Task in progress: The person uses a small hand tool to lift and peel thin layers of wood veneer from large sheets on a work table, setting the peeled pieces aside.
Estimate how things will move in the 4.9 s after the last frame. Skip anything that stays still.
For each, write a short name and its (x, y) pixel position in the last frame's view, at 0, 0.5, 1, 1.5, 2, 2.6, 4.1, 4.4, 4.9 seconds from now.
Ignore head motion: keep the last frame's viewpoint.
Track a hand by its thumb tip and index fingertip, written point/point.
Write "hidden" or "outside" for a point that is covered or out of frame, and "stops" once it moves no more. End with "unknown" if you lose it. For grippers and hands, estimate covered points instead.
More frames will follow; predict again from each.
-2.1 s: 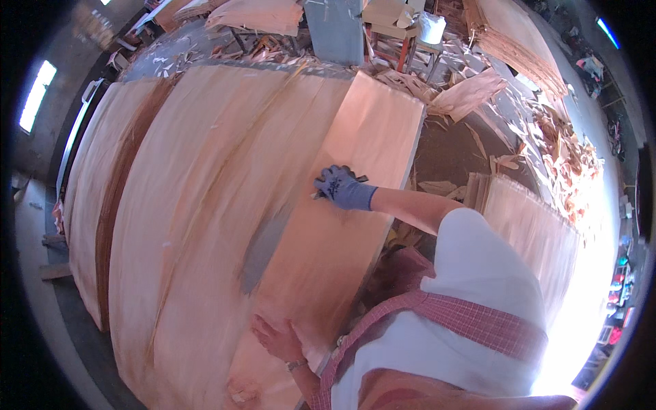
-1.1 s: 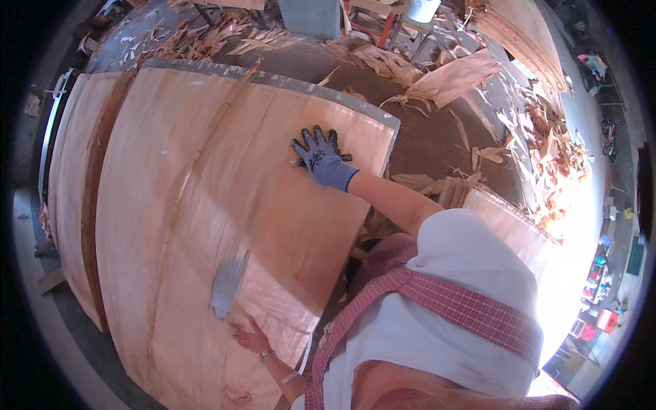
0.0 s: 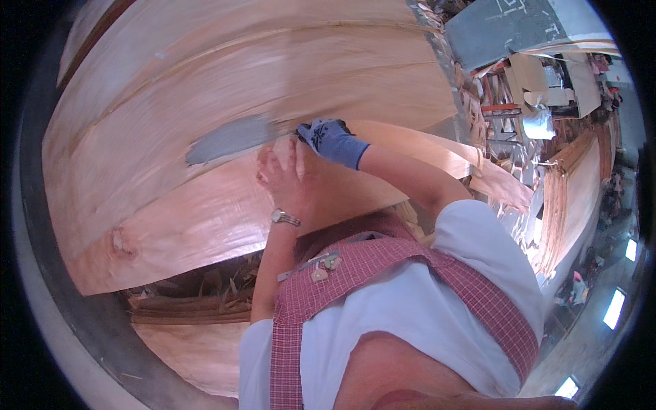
small utility knife: (304, 131) (371, 119) (470, 80) (507, 73) (340, 198) (373, 208) (446, 106) (438, 104) (464, 96)
long veneer sheet: (277, 197) (369, 159) stops
thin veneer sliver: hidden hidden (455, 73) (471, 59) hidden hidden (461, 80) (461, 80) hidden
white tape strip: (420, 219) (420, 219) (420, 219) (420, 219) (420, 219) (411, 225) (351, 114) (348, 122) (348, 122)
long white tape strip: hidden hidden hidden hidden hidden hidden (429, 144) (421, 139) (300, 222)
left hand: (305, 176)/(291, 145) (330, 173)/(325, 130) (341, 165)/(340, 122) (342, 165)/(337, 125) (336, 152)/(328, 128) (340, 154)/(331, 125) (354, 141)/(352, 117) (416, 117)/(429, 101) (375, 115)/(378, 95)
right hand: (312, 137)/(311, 131) (380, 123)/(376, 118) (469, 90)/(466, 82) (489, 75)/(491, 74) (338, 222)/(328, 213) (390, 227)/(382, 226) (434, 109)/(429, 109) (429, 108)/(426, 107) (450, 105)/(445, 106)

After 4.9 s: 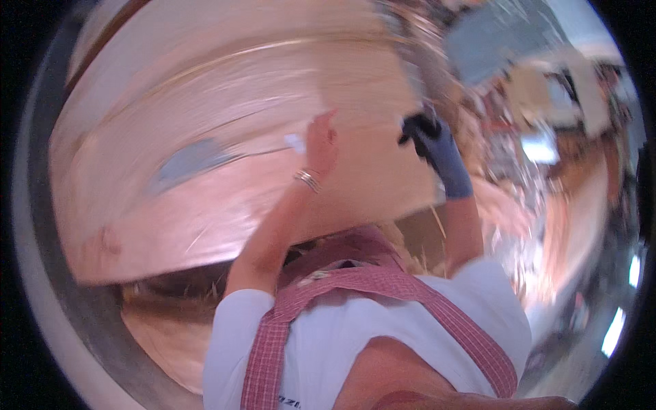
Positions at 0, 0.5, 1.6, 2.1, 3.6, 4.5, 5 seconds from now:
small utility knife: (427, 115) (140, 275) (100, 233) (103, 230) (77, 236) (111, 236) (135, 234)
long veneer sheet: (261, 205) (261, 205) (149, 212) (152, 214) (189, 227) stops
long white tape strip: (249, 237) (147, 292) (102, 271) (91, 276) (72, 244) (104, 244) (90, 243)
left hand: (335, 135)/(339, 114) (140, 263)/(131, 259) (93, 262)/(96, 265) (85, 265)/(83, 266) (75, 241)/(72, 235) (104, 237)/(97, 223) (105, 238)/(97, 226)
right hand: (408, 126)/(404, 127) (142, 286)/(141, 275) (103, 239)/(94, 222) (107, 237)/(99, 219) (78, 239)/(77, 236) (112, 241)/(112, 236) (136, 238)/(135, 235)

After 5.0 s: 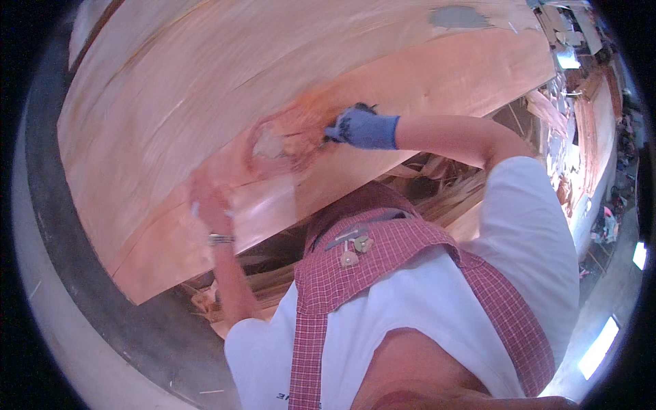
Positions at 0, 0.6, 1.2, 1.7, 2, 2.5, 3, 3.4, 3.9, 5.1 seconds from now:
small utility knife: (332, 133) (396, 61) (467, 5) (325, 90) (299, 66) outside outside outside (336, 14) (336, 118)
tapered veneer strip: hidden hidden hidden hidden hidden outside outside (345, 17) (313, 20) (481, 14)
curled veneer strip with knot: hidden hidden hidden (265, 145) (260, 136) (223, 73) (290, 80) (281, 95) (251, 130) (270, 189)
long white tape strip: (196, 209) (260, 189) (259, 195) (309, 187) (231, 162) (273, 23) (369, 81) (342, 84) (235, 146) (260, 219)
left hand: (232, 185)/(211, 168) (303, 172)/(276, 145) (295, 173)/(277, 145) (328, 148)/(296, 148) (262, 127)/(232, 116) outside (371, 49)/(342, 25) (342, 62)/(309, 42) (232, 124)/(232, 139) (238, 188)/(242, 192)
right hand: (337, 136)/(330, 136) (406, 62)/(400, 61) (464, 10)/(458, 7) (337, 88)/(331, 73) (312, 55)/(307, 44) outside outside (347, 5)/outside (345, 17)/(345, 14) (342, 122)/(341, 112)

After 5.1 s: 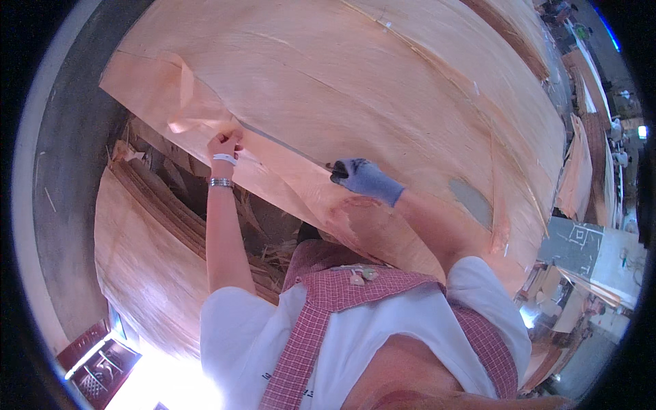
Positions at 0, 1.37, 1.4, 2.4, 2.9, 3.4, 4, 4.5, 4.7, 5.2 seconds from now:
small utility knife: (336, 169) (293, 131) (291, 132) (270, 155) (316, 169) (306, 153) (287, 159) (287, 149) (280, 146) (262, 171)
curled veneer strip with knot: (251, 154) (245, 144) (246, 145) (239, 143) (258, 150) (257, 149) (254, 264) hidden hidden hidden
long white tape strip: (224, 158) (224, 151) (224, 151) (246, 161) (262, 170) (261, 168) (254, 170) (246, 171) (249, 184) (237, 190)
left hand: (240, 126)/(238, 131) (240, 134)/(236, 123) (240, 133)/(236, 122) (242, 135)/(244, 125) (274, 151)/(255, 132) (268, 149)/(257, 130) (225, 269)/(224, 271) (270, 159)/(258, 138) (261, 151)/(243, 139) (222, 140)/(245, 137)
right hand: (336, 175)/(342, 171) (298, 142)/(303, 135) (292, 143)/(297, 137) (280, 172)/(279, 153) (330, 175)/(331, 169) (317, 165)/(318, 157) (297, 166)/(303, 160) (295, 160)/(301, 153) (288, 156)/(290, 157) (258, 184)/(254, 174)

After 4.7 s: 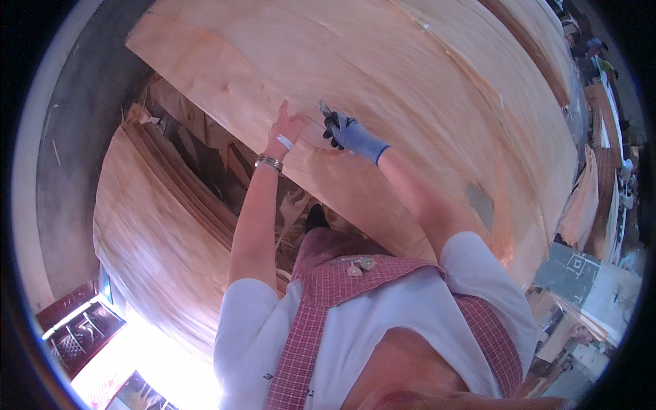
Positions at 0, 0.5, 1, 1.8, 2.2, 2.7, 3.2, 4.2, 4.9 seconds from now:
small utility knife: (326, 112) (312, 125) (317, 130) (286, 64) (293, 72) (373, 120) (375, 151) (277, 34) (235, 19)
long white tape strip: (285, 142) (281, 138) (291, 141) (275, 81) (285, 83) (352, 123) (356, 145) (265, 40) (206, 13)
left hand: (306, 112)/(289, 98) (278, 86)/(295, 94) (308, 97)/(307, 95) (294, 101)/(289, 93) (298, 102)/(287, 81) (317, 114)/(313, 94) (345, 147)/(357, 134) (237, 51)/(229, 38) (236, 38)/(235, 30)
right hand: (332, 122)/(333, 124) (306, 136)/(302, 126) (316, 143)/(310, 136) (284, 74)/(287, 79) (299, 78)/(304, 76) (361, 125)/(358, 129) (361, 154)/(358, 160) (274, 39)/(278, 43) (246, 18)/(247, 16)

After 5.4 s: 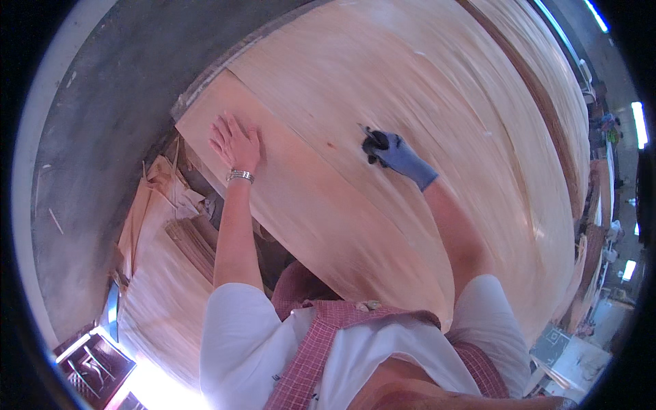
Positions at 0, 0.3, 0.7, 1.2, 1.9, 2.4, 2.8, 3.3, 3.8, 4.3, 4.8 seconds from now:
small utility knife: (369, 134) (250, 69) (245, 67) (268, 62) (478, 344) (504, 354) (483, 393) outside outside outside (448, 397)
tapered veneer strip: (507, 356) (507, 356) (507, 356) (507, 356) (507, 356) (509, 356) (500, 376) (402, 406) outside outside hidden
long white tape strip: (286, 118) (247, 81) (249, 78) (251, 73) hidden hidden hidden hidden hidden hidden hidden
left hand: (256, 128)/(235, 114) (253, 114)/(233, 101) (250, 101)/(234, 89) (250, 90)/(241, 77) (453, 281)/(472, 269) (475, 315)/(486, 306) (475, 307)/(483, 295) (508, 351)/(514, 346) (498, 365)/(501, 362) (511, 366)/(513, 362) (476, 392)/(477, 388)
right hand: (369, 145)/(369, 150) (252, 80)/(259, 79) (241, 80)/(250, 77) (272, 73)/(285, 62) (481, 341)/(481, 341) (502, 357)/(503, 356) (487, 390)/(485, 389) outside outside outside (448, 398)/(446, 397)

